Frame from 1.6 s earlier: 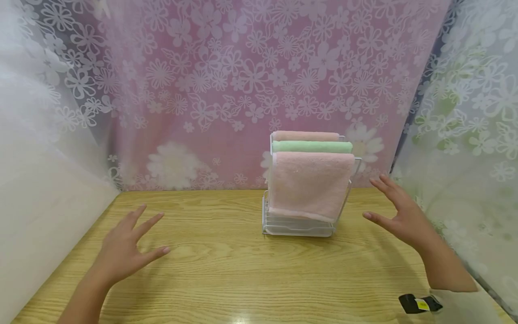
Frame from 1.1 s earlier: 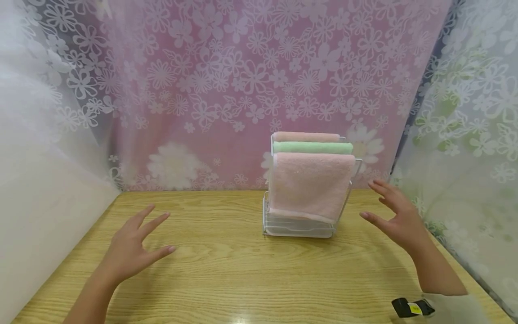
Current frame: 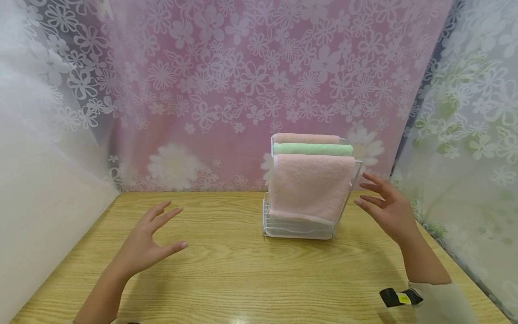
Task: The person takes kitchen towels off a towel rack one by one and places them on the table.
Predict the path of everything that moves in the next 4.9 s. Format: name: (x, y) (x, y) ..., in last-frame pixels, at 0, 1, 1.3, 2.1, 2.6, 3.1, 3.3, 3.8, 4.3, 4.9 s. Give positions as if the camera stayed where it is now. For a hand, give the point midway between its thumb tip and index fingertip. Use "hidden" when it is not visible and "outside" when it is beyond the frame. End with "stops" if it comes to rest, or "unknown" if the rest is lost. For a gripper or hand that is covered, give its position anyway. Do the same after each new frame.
left hand: (191, 225) (206, 217) (210, 217) (226, 218) (236, 216) (244, 214) (247, 212) (256, 207) (268, 197) (281, 187)
right hand: (365, 187) (364, 175) (362, 171) (362, 165) stops

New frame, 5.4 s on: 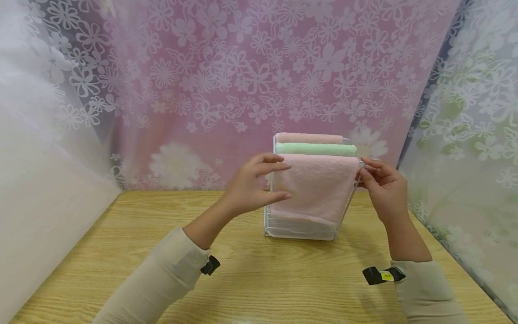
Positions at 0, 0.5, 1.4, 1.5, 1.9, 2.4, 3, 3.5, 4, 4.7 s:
pink kitchen towel: (313, 188) (313, 188) (313, 188) (313, 188) (313, 188) (313, 189) (311, 186) (306, 183) stops
left hand: (295, 181) (302, 170) (316, 163) (317, 163) (322, 163) (328, 163) (325, 160) (321, 157) stops
right hand: (364, 165) (365, 165) (364, 166) (365, 166) (365, 166) (365, 165) (361, 164) (354, 159) stops

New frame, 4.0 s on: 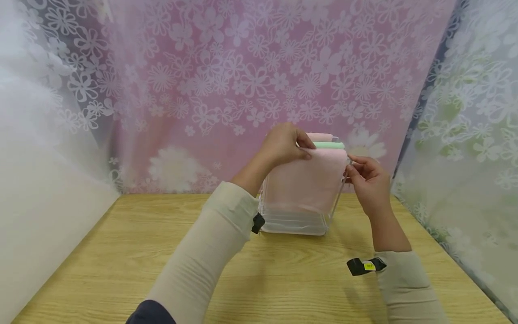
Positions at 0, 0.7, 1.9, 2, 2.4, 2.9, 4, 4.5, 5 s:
pink kitchen towel: (304, 182) (306, 183) (304, 188) (303, 188) (301, 189) (296, 189) (285, 186) (279, 186) (275, 184)
left hand: (318, 154) (316, 155) (308, 166) (307, 168) (303, 170) (296, 171) (277, 172) (270, 176) (262, 178)

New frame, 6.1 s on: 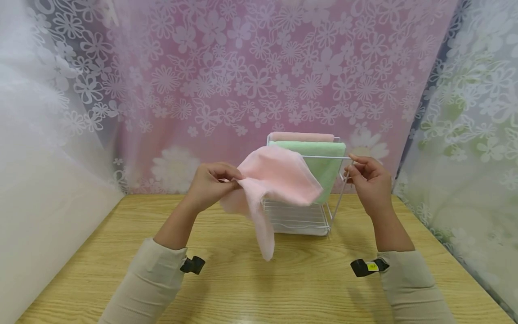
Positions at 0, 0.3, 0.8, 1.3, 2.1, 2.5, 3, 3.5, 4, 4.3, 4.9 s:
pink kitchen towel: (266, 186) (261, 192) (244, 211) (234, 215) (228, 217) (229, 221) (225, 219) (219, 217) (212, 213) (210, 214) (209, 218)
left hand: (248, 181) (246, 182) (241, 186) (232, 190) (224, 191) (226, 196) (220, 195) (212, 193) (197, 197) (194, 200) (191, 210)

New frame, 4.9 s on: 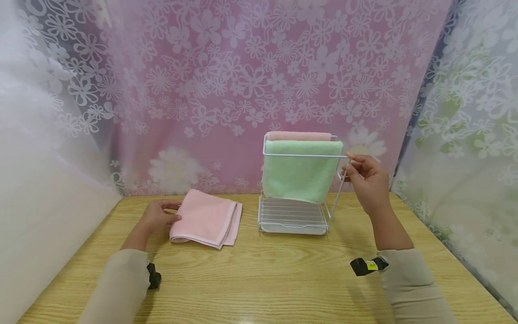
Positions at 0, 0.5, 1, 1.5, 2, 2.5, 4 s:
pink kitchen towel: (206, 219) (206, 221) (218, 218) (223, 214) stops
left hand: (189, 211) (190, 223) (202, 220) (206, 216) (205, 207) (213, 198) (235, 188)

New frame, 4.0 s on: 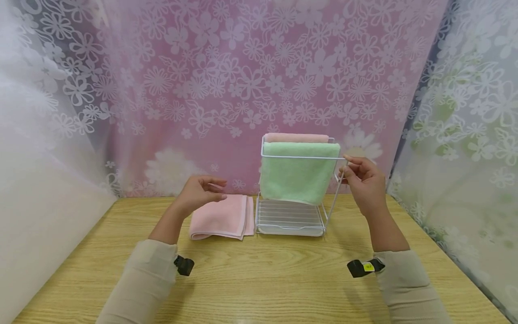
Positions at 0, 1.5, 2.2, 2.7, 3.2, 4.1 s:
left hand: (233, 190) (257, 168) (267, 156) (275, 149) (284, 145) (297, 143)

